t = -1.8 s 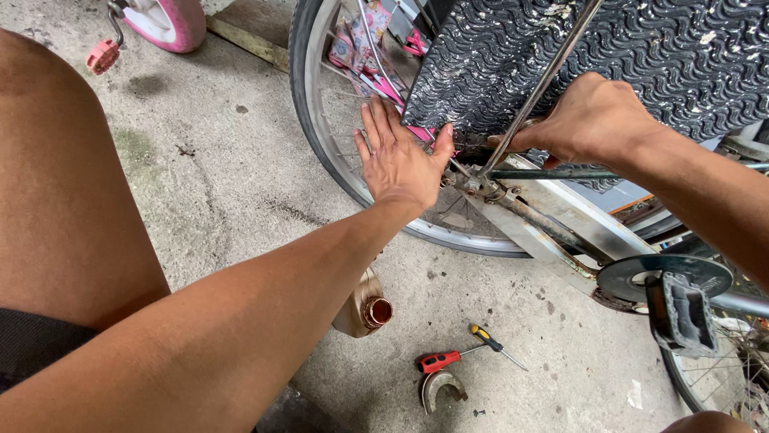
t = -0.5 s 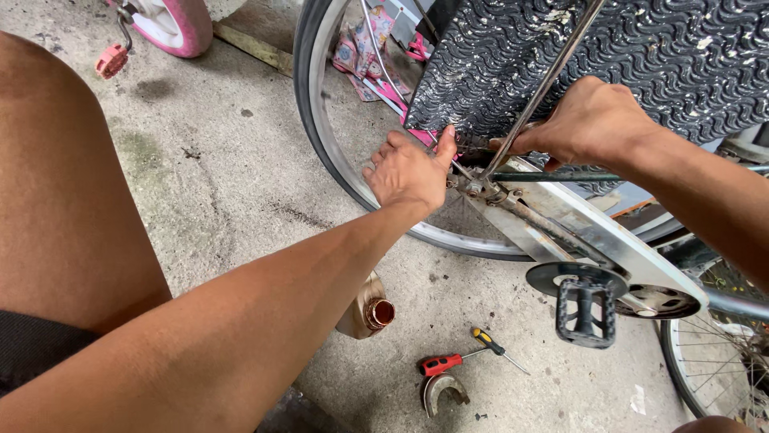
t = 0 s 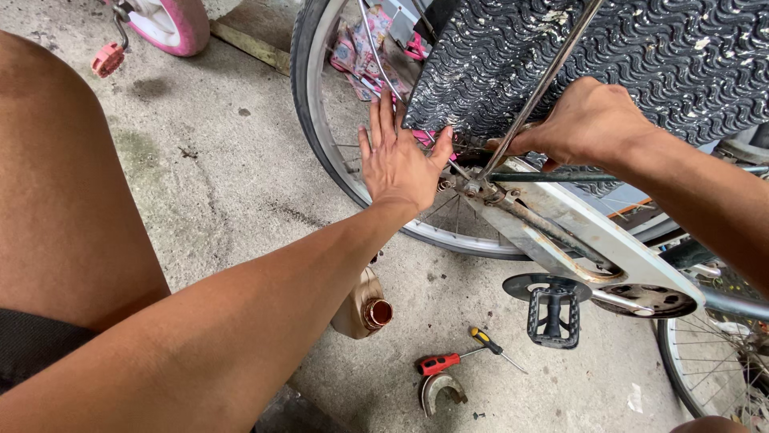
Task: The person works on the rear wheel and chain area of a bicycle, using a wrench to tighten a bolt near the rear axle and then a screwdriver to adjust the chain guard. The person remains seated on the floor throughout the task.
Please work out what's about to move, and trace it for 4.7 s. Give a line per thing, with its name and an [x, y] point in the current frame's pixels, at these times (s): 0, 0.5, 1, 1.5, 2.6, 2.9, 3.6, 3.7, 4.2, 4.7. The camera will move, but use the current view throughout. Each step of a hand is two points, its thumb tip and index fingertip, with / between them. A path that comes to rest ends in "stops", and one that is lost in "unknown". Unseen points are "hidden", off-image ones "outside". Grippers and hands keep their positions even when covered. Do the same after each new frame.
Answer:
black pedal with crank arm and disc: [553, 308] [550, 309] [540, 319] [541, 332] [568, 344] [574, 347] [614, 363] [619, 364] [639, 369] [668, 373]
left hand: [450, 129]/[398, 102] [447, 134]/[410, 145] [451, 128]/[388, 142] [450, 128]/[384, 105] [444, 138]/[396, 131] [449, 134]/[404, 137] [449, 135]/[386, 97] [450, 135]/[390, 103] [450, 132]/[390, 100] [449, 130]/[394, 144]
right hand: [513, 152]/[536, 162] [509, 151]/[533, 161] [513, 152]/[532, 158] [512, 151]/[539, 162] [503, 150]/[532, 154] [505, 151]/[539, 161] [508, 150]/[537, 160] [507, 149]/[523, 152] [512, 151]/[547, 165] [506, 151]/[538, 164]

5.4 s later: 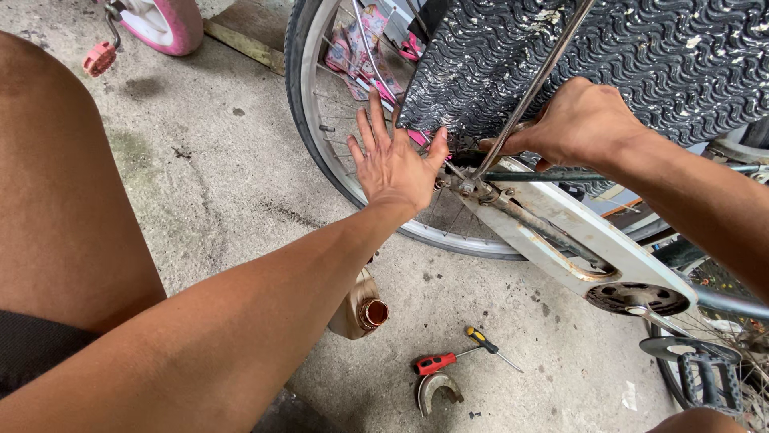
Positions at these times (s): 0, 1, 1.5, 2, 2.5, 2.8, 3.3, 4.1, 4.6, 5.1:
black pedal with crank arm and disc: [705, 373] [718, 371] [720, 372] [722, 368] [722, 368] [722, 368] [723, 367] [741, 363] [744, 356] [733, 341]
left hand: [442, 135]/[399, 132] [444, 130]/[383, 116] [444, 130]/[384, 118] [444, 130]/[384, 118] [444, 129]/[386, 121] [445, 128]/[386, 120] [444, 129]/[384, 117] [447, 127]/[410, 171] [443, 130]/[380, 95] [445, 130]/[417, 150]
right hand: [501, 150]/[537, 159] [498, 156]/[530, 161] [496, 157]/[543, 159] [490, 151]/[549, 130] [506, 142]/[542, 109] [511, 144]/[553, 118] stops

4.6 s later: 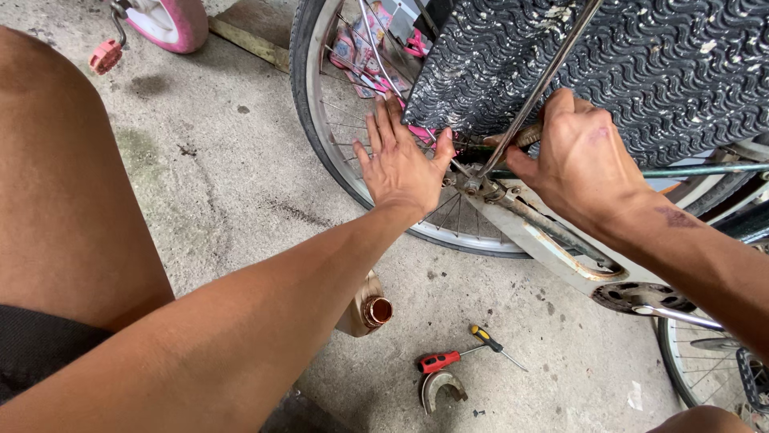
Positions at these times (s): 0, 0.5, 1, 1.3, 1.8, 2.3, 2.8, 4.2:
black pedal with crank arm and disc: [751, 368] [740, 352] [736, 339] [729, 327] [707, 308] [679, 310] [627, 304] [556, 307]
left hand: [447, 132]/[384, 96] [449, 133]/[421, 151] [449, 132]/[387, 133] [449, 132]/[385, 92] [446, 138]/[394, 137] [451, 126]/[405, 129] [448, 136]/[393, 124] [449, 127]/[384, 88]
right hand: [510, 154]/[560, 122] [510, 155]/[561, 122] [508, 154]/[554, 118] [509, 152]/[550, 114] [510, 157]/[546, 114] [509, 158]/[546, 117] [510, 159]/[539, 108] [510, 160]/[541, 116]

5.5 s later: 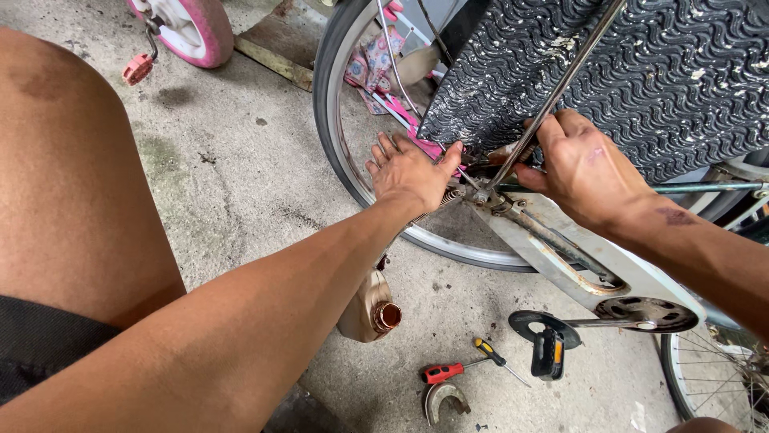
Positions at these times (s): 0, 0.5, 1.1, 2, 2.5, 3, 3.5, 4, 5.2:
black pedal with crank arm and disc: [547, 346] [579, 361] [626, 373] [732, 384] [744, 359] [741, 340] [729, 331] [716, 323] [558, 320]
left hand: [459, 146]/[388, 130] [460, 143]/[400, 92] [458, 146]/[402, 99] [459, 141]/[430, 177] [461, 143]/[434, 193] [461, 145]/[389, 124] [459, 143]/[401, 105] [463, 141]/[424, 151] [460, 141]/[398, 98]
right hand: [518, 172]/[545, 134] [518, 176]/[542, 130] [518, 176]/[542, 128] [520, 175]/[532, 123] [518, 176]/[525, 120] [517, 175]/[517, 125] stops

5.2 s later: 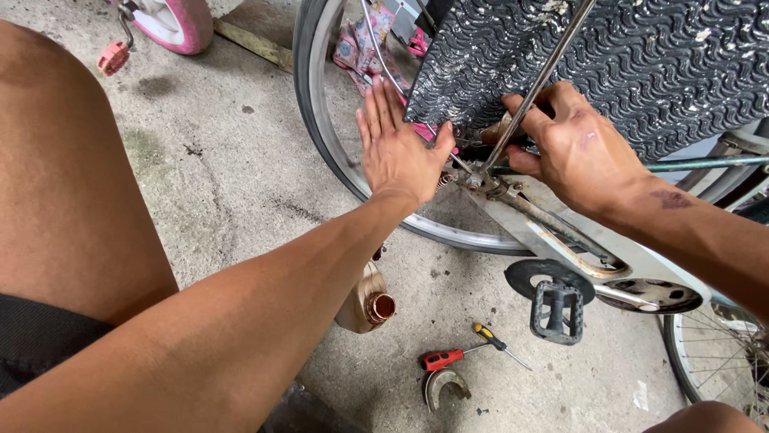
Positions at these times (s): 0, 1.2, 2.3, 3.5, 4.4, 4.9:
bicycle rear wheel: [473, 125] [473, 125] [484, 121] [516, 91] stops
black pedal with crank arm and disc: [555, 306] [544, 309] [571, 343] [664, 349] [664, 349] hidden
small oily brown cap with applicator tip: [500, 131] [499, 133] [525, 155] [521, 280] [483, 293] [455, 297]
left hand: [449, 122]/[382, 77] [447, 124]/[413, 135] [442, 117]/[431, 142] [523, 278]/[505, 256] [523, 280]/[516, 257] [495, 268]/[495, 246]
right hand: [509, 158]/[507, 99] [509, 159]/[504, 101] [515, 169]/[547, 142] [529, 285]/[566, 287] [487, 299]/[504, 291] [457, 304]/[474, 299]

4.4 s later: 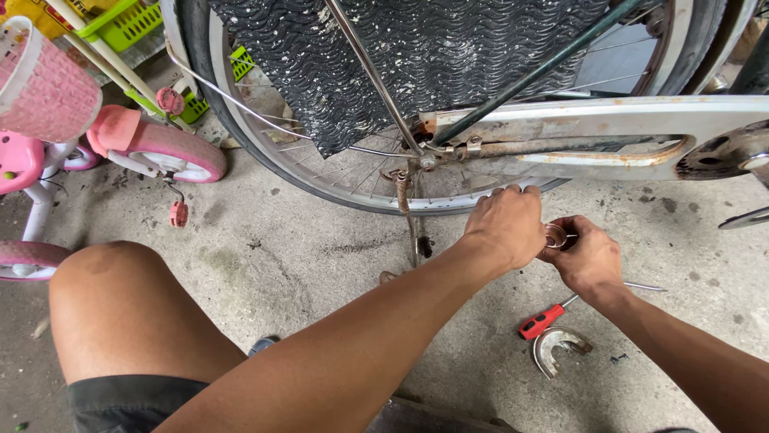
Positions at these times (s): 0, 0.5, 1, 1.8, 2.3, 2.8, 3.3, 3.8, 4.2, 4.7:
black pedal with crank arm and disc: [750, 216] hidden hidden outside outside outside outside outside outside outside
small oily brown cap with applicator tip: [554, 236] [531, 251] [510, 263] [512, 270] stops
left hand: [538, 226]/[526, 204] [508, 226]/[502, 202] [505, 227]/[497, 203] [629, 146]/[648, 121] [674, 119]/[713, 97] [654, 119]/[724, 87] [660, 123]/[729, 84] [657, 125]/[728, 83] [659, 117]/[731, 79] [690, 134]/[708, 83]
right hand: [536, 251]/[556, 232] [516, 266]/[537, 251] [511, 278]/[545, 236] [746, 182]/[755, 187] outside/[754, 163] outside/[761, 186] outside/[752, 172] [756, 159]/outside [716, 187]/[768, 167] outside/[766, 162]

